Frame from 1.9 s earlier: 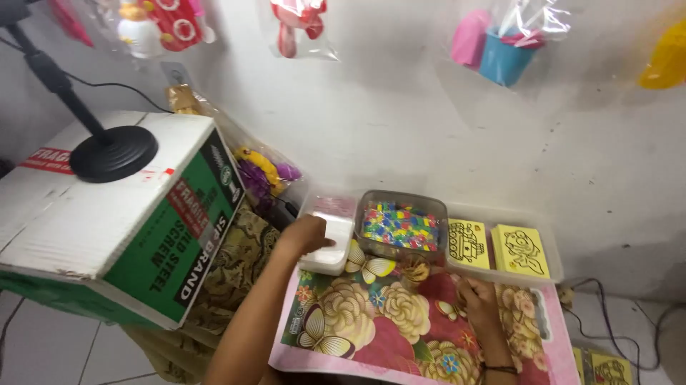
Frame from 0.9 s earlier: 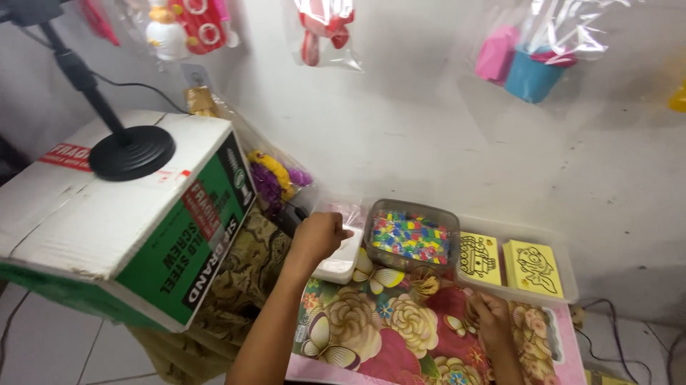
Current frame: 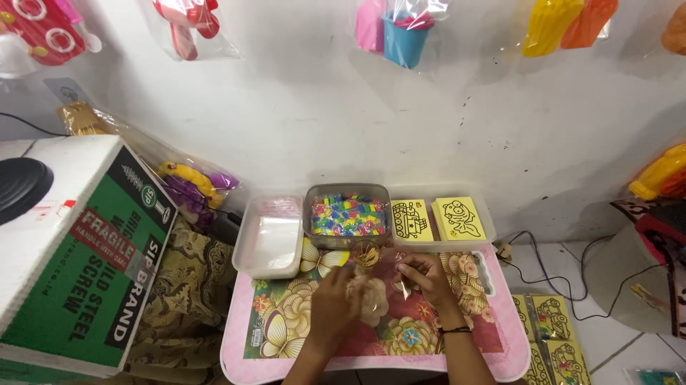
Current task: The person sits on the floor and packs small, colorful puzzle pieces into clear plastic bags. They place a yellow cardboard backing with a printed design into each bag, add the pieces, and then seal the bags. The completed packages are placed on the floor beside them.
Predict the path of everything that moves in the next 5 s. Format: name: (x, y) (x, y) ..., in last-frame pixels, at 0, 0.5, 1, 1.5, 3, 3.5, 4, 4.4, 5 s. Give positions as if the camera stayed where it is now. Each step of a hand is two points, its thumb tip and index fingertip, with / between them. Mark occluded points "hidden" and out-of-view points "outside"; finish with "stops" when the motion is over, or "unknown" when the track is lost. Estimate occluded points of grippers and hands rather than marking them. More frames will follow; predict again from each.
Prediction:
left hand: (363, 282)/(355, 272) (364, 288)/(367, 288) (361, 289)/(361, 290) (356, 284)/(360, 285) (359, 287)/(358, 290) (360, 288)/(358, 294) (363, 286)/(357, 293) (362, 286)/(362, 291) (363, 290)/(360, 288)
right hand: (401, 270)/(396, 269) (389, 278)/(389, 277) (402, 263)/(396, 267) (399, 268)/(396, 266) (399, 266)/(397, 277) (397, 269)/(401, 276) (399, 267)/(394, 276) (392, 267)/(402, 290) (405, 249)/(406, 271)

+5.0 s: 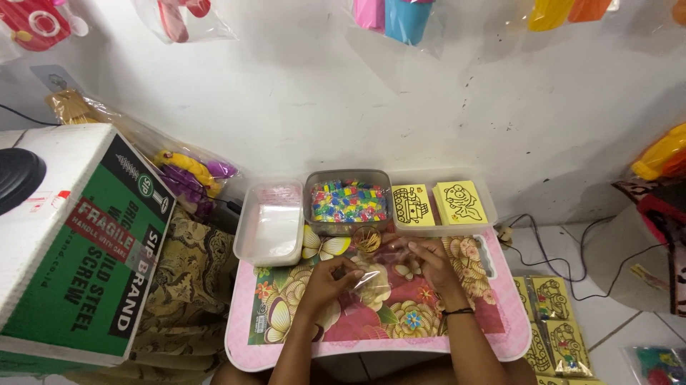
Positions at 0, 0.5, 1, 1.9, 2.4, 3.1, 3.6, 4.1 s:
yellow card with tank drawing: (412, 204) (412, 204) (412, 204) (411, 195) (428, 189) (426, 249) (426, 249) (421, 253)
right hand: (408, 234)/(408, 255) (430, 234)/(421, 246) (422, 214)/(441, 223) (421, 212)/(429, 208) (454, 196)/(455, 191) (450, 240)/(448, 228) (448, 243)/(451, 229) (435, 251)/(446, 228)

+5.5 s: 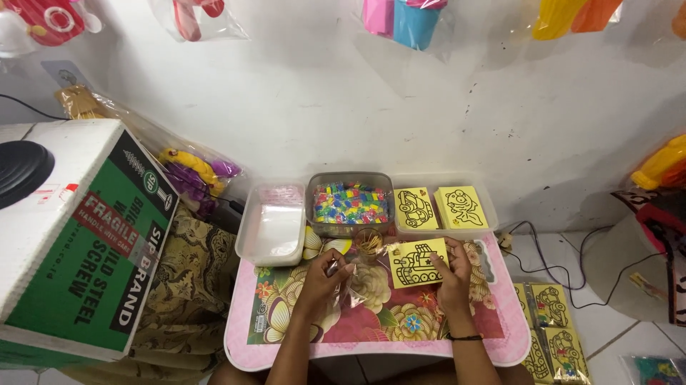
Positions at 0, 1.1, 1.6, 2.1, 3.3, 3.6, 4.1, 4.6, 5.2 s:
clear plastic bag: (366, 269) (364, 272) (371, 278) (370, 281) (376, 274) (381, 273) stops
yellow card with tank drawing: (418, 263) (414, 265) (402, 272) (391, 277) (384, 272) (382, 272) (377, 274) (370, 277) (368, 275)
left hand: (352, 268)/(344, 271) (351, 264)/(344, 267) (362, 273)/(362, 267) (358, 273)/(358, 270) (357, 275)/(357, 275) (357, 275)/(357, 275) (360, 276)/(360, 276) (360, 274)/(360, 278) (356, 273)/(361, 269)
right hand: (433, 258)/(439, 239) (431, 256)/(436, 244) (416, 264)/(419, 251) (401, 268)/(404, 259) (410, 269)/(413, 260) (409, 268)/(410, 256) (409, 272)/(407, 262) (405, 276)/(398, 263) (412, 267)/(402, 265)

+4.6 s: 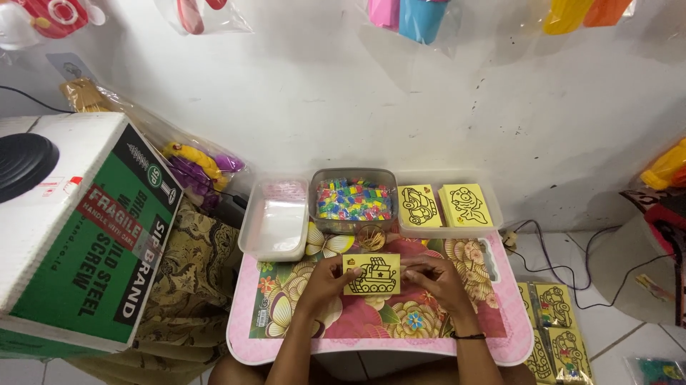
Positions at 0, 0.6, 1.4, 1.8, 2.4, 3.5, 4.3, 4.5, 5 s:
thin wooden stick: hidden hidden hidden hidden hidden hidden (367, 230) (410, 232) (437, 266)
right hand: (407, 273)/(401, 260) (415, 264)/(404, 262) (416, 262)/(411, 275) (432, 256)/(426, 234) (396, 233)/(386, 232) (367, 237)/(365, 240) (377, 220)/(377, 219) (424, 225)/(423, 226) (441, 262)/(453, 250)

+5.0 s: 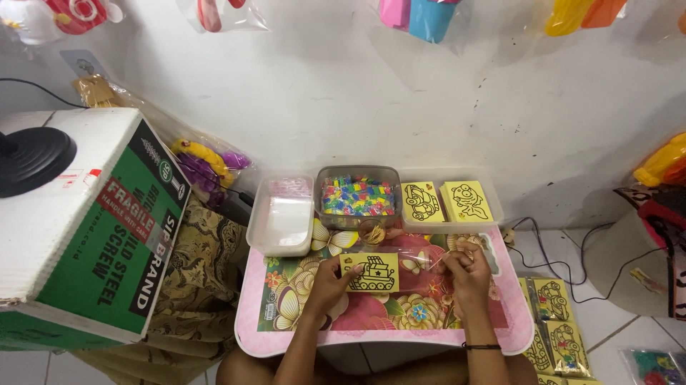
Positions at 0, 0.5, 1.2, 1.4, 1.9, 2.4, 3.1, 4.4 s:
thin wooden stick: (441, 260) (417, 264) hidden hidden hidden hidden hidden hidden
right hand: (445, 256)/(457, 245) (430, 265)/(428, 255) (397, 273)/(395, 267) (394, 276)/(392, 268) (397, 281)/(392, 277) (394, 284)/(393, 277) (399, 274)/(391, 273) (397, 276)/(388, 281)

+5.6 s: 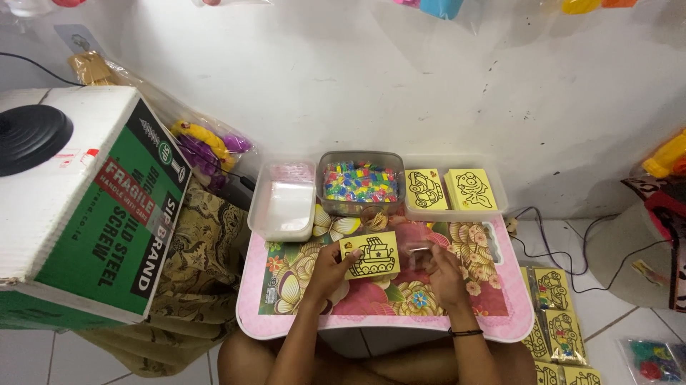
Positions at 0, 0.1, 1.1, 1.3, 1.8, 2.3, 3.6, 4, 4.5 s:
small multicolored packet: hidden hidden hidden hidden hidden (344, 176) (418, 254) (390, 251) (373, 258)
right hand: (437, 243)/(413, 242) (441, 246)/(422, 238) (352, 179)/(339, 172) (342, 194)/(337, 183) (350, 193)/(339, 175) (355, 182)/(352, 181) (437, 254)/(434, 249) (406, 252)/(400, 246) (385, 257)/(394, 226)

